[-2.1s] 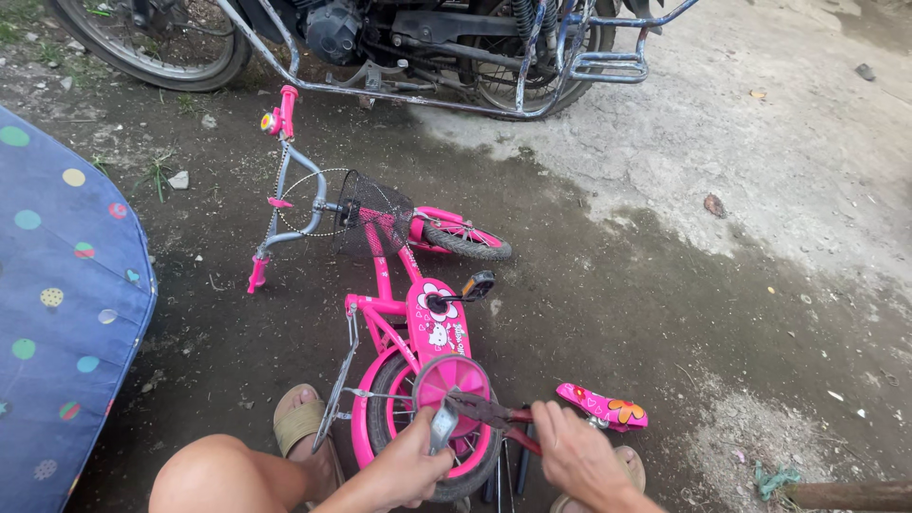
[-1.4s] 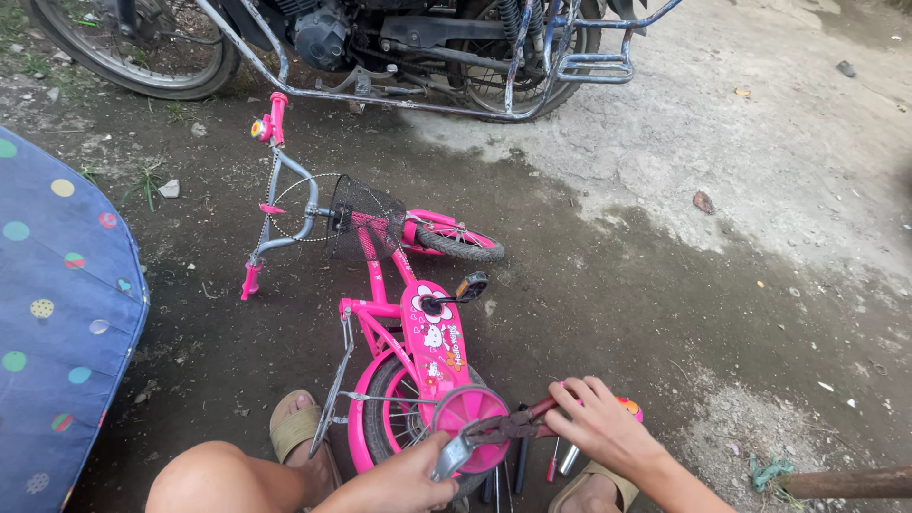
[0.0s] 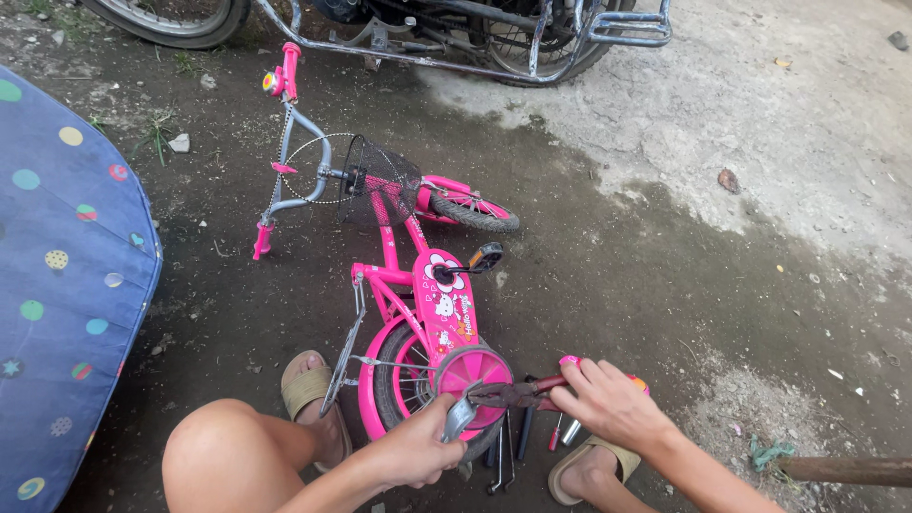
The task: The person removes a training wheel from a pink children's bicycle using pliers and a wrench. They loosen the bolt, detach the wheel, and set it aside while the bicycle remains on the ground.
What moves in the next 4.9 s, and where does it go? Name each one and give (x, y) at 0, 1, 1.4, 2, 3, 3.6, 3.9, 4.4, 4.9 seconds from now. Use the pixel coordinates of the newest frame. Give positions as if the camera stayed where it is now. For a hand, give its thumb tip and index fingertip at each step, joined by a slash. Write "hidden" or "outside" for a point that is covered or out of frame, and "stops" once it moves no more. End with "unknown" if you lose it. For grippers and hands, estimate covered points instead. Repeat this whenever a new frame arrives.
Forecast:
pink training wheel with metal bracket: (472, 388) (477, 416) (465, 384) (465, 390) (465, 381) (464, 357) (469, 365) (464, 363) (458, 354)
red-handled pliers: (523, 393) (524, 397) (516, 390) (518, 406) (514, 401) (488, 435) (511, 445) (517, 440) (509, 423)
left hand: (462, 447)/(465, 406) (456, 471)/(470, 432) (455, 442)/(457, 396) (463, 448)/(462, 406) (459, 446)/(458, 392) (461, 430)/(451, 380) (462, 434)/(456, 388) (463, 422)/(449, 384) (454, 424)/(439, 392)
right hand: (558, 405)/(567, 391) (558, 393)/(550, 377) (553, 400)/(555, 386) (577, 460)/(554, 422) (572, 445)/(553, 415) (489, 451)/(491, 438) (498, 452)/(500, 439) (510, 453)/(513, 439) (513, 476)/(522, 448)

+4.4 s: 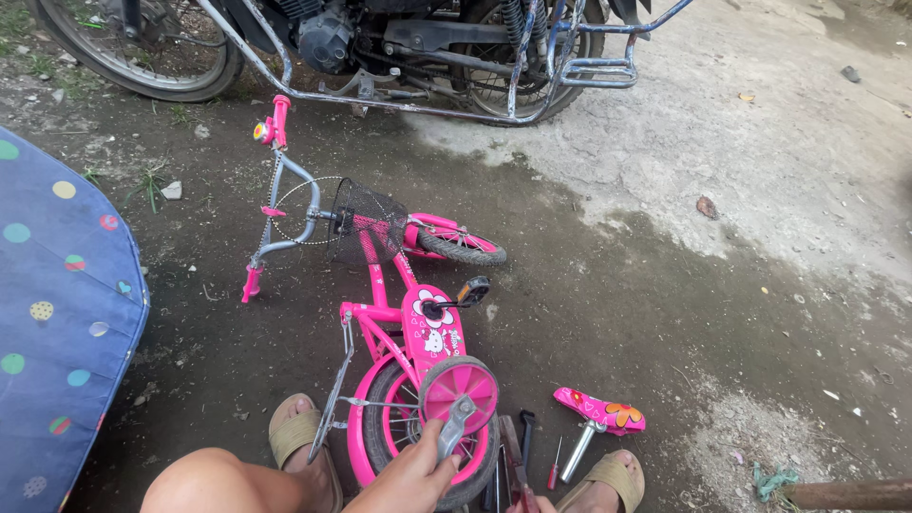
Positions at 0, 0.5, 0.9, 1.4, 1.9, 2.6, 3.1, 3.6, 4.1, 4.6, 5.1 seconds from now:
pink training wheel with metal bracket: (459, 398) (452, 389) (450, 388) (447, 386) (453, 387) (449, 393) (448, 388) (442, 380) (443, 386) (443, 375) (447, 366)
red-handled pliers: (517, 476) (508, 458) (493, 458) (489, 461) (489, 466) (476, 464) (476, 468) (476, 476) (477, 462) (471, 446) (495, 445)
left hand: (460, 459)/(445, 420) (450, 461)/(435, 429) (451, 461)/(433, 422) (447, 461)/(430, 415) (448, 466)/(437, 424) (430, 474)/(432, 425) (439, 466)/(431, 424) (446, 449)/(431, 419) (474, 455)/(440, 406) (471, 450)/(437, 404) (442, 442)/(431, 401)
right hand: (511, 490)/(513, 476) outside/(522, 484) outside/(506, 474) outside/(499, 474) outside/(497, 479) outside/(512, 473) outside/(487, 475) outside/(495, 491) outside/(478, 495) (488, 495)/(474, 480) outside/(496, 475)

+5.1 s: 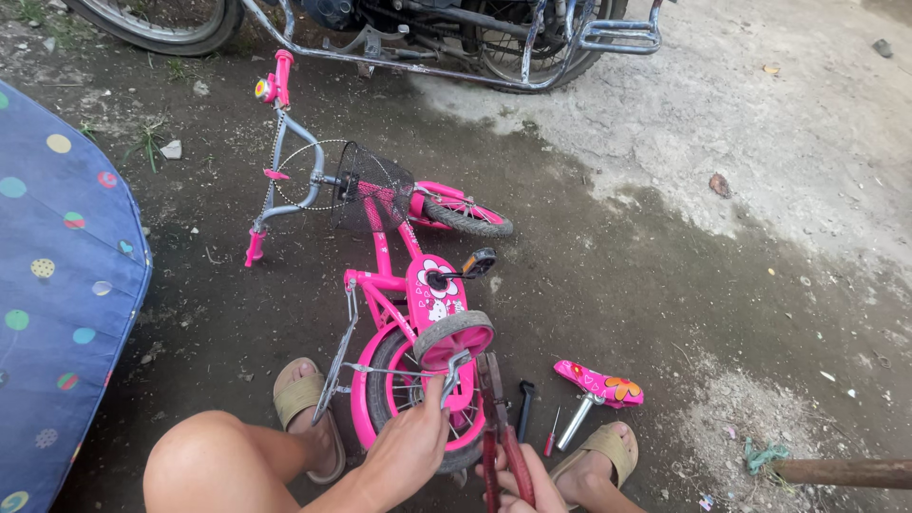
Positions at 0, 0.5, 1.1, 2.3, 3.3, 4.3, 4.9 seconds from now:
red-handled pliers: (497, 420) (490, 433) (482, 426) (486, 433) stops
left hand: (446, 417)/(436, 376) (444, 420)/(436, 380) (435, 430)/(435, 379) (438, 420)/(429, 376) (435, 426)/(434, 376) (422, 442)/(429, 383) (441, 418)/(433, 381)
right hand: (508, 500)/(498, 449) (509, 509)/(497, 467) (495, 497)/(487, 459) (494, 472)/(482, 461) (490, 477)/(491, 447) (479, 481)/(482, 456) (500, 484)/(486, 452)

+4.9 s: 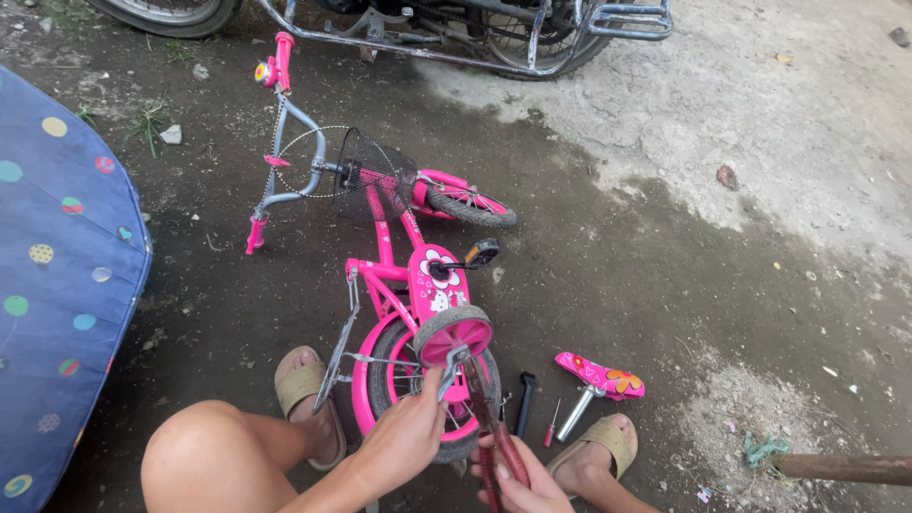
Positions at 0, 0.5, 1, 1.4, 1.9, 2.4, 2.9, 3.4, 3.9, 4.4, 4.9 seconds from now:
pink training wheel with metal bracket: (453, 338) (459, 342) (453, 337) (458, 334) (458, 343) (447, 350) (452, 354) (452, 357) (448, 357) (446, 362) (462, 350)
left hand: (443, 404)/(435, 367) (429, 428)/(438, 372) (442, 414)/(436, 369) (445, 409)/(440, 365) (438, 419)/(438, 371) (442, 424)/(433, 384) (439, 426)/(435, 382) (428, 440)/(433, 386) (426, 441)/(430, 386) (430, 436)/(431, 389) (446, 423)/(441, 378)
right hand: (500, 471)/(486, 439) (488, 469)/(492, 432) (499, 461)/(477, 443) (499, 462)/(494, 431) (496, 471)/(505, 425) (493, 473)/(472, 453) (495, 474)/(503, 435) (494, 482)/(503, 430) (481, 475)/(490, 433) (486, 473)/(470, 454) (525, 460)/(490, 446)

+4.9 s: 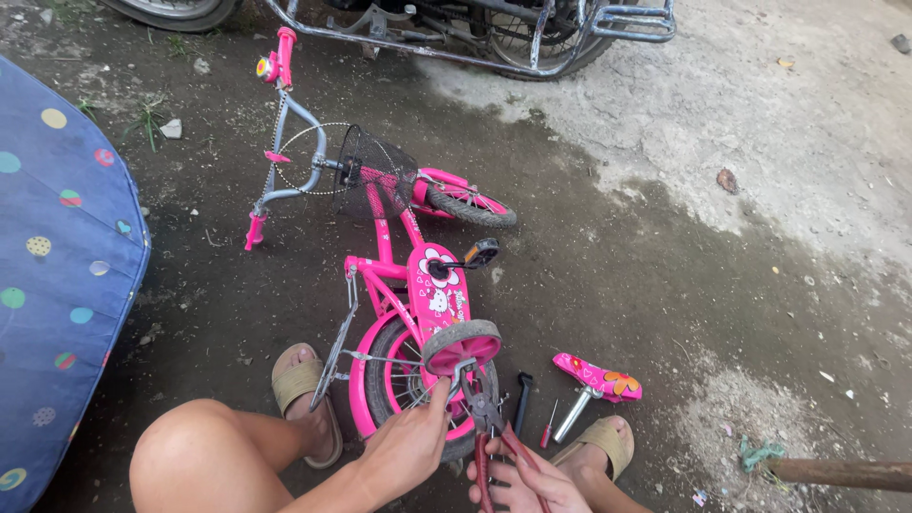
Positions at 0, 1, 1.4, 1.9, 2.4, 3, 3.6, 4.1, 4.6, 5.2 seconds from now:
pink training wheel with metal bracket: (462, 349) (463, 348) (461, 353) (454, 332) (460, 340) (458, 346) (458, 349) (439, 342) (442, 353) (436, 357)
left hand: (445, 422)/(440, 377) (429, 432)/(436, 379) (435, 431)/(437, 381) (440, 406)/(434, 365) (436, 415)/(438, 366) (423, 428)/(435, 374) (423, 428)/(434, 374) (421, 420)/(422, 365) (413, 433)/(425, 375) (412, 438)/(421, 382)
right hand: (523, 460)/(488, 446) (519, 458)/(484, 454) (521, 462)/(482, 454) (516, 465)/(496, 442) (510, 460)/(491, 446) (504, 461)/(484, 449) (494, 467)/(480, 457) (500, 467)/(488, 449) (489, 467)/(489, 452) (475, 464)/(479, 445)

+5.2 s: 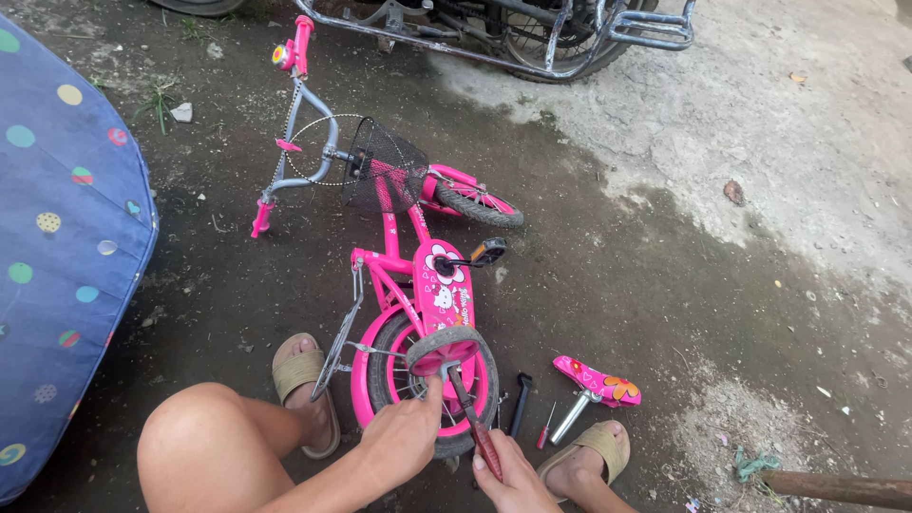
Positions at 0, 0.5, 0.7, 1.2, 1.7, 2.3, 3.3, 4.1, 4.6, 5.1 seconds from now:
pink training wheel with metal bracket: (443, 352) (441, 352) (443, 353) (439, 311) (477, 330) (479, 332) (467, 337) stops
red-handled pliers: (473, 422) (467, 418) (464, 417) (508, 400) (496, 414) stops
left hand: (417, 431)/(427, 376) (418, 433)/(426, 376) (417, 433)/(427, 375) (442, 365)/(431, 329) (457, 401)/(451, 361) (454, 406)/(453, 364) (443, 416)/(443, 370) (445, 414)/(442, 367) (443, 415)/(442, 366) (453, 404)/(448, 362)
right hand: (476, 461)/(480, 442) (463, 453)/(473, 425) (461, 445)/(467, 421) (520, 439)/(510, 417) (526, 460)/(505, 426) (511, 456)/(478, 435) (492, 474)/(467, 454) (491, 472)/(470, 442) (489, 467)/(466, 450) (521, 485)/(493, 464)

